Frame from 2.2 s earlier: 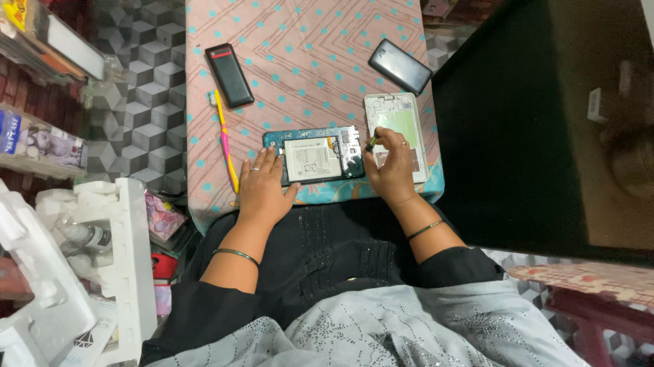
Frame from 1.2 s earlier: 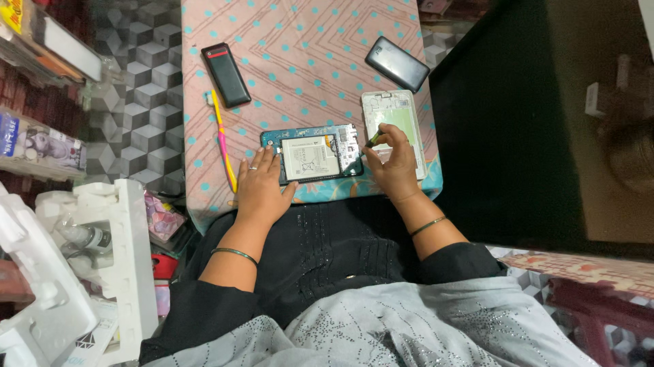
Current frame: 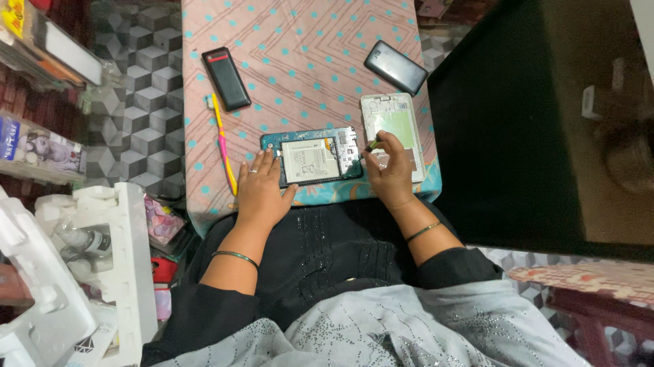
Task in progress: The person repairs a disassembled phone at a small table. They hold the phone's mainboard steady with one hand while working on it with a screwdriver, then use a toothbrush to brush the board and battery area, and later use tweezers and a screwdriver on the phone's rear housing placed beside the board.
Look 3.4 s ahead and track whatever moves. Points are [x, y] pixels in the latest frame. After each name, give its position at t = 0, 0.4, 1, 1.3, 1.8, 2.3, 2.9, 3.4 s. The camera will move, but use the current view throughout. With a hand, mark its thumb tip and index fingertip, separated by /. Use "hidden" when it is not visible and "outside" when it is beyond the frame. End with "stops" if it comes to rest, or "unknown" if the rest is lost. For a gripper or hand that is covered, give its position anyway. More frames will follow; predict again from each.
small green and black screwdriver: [371, 147] [398, 133] [379, 147] stops
left hand: [296, 184]/[278, 152] [297, 184]/[278, 153] [295, 186]/[279, 155] [296, 186]/[279, 154] [295, 186]/[272, 157] [294, 186]/[273, 158] [294, 186]/[272, 157] [289, 181]/[261, 142]
right hand: [366, 151]/[383, 130] [393, 142]/[400, 117] [417, 148]/[416, 140] [414, 149]/[413, 144] [409, 145]/[412, 145] [409, 153]/[407, 149] [402, 159]/[398, 155] [396, 150]/[397, 149]

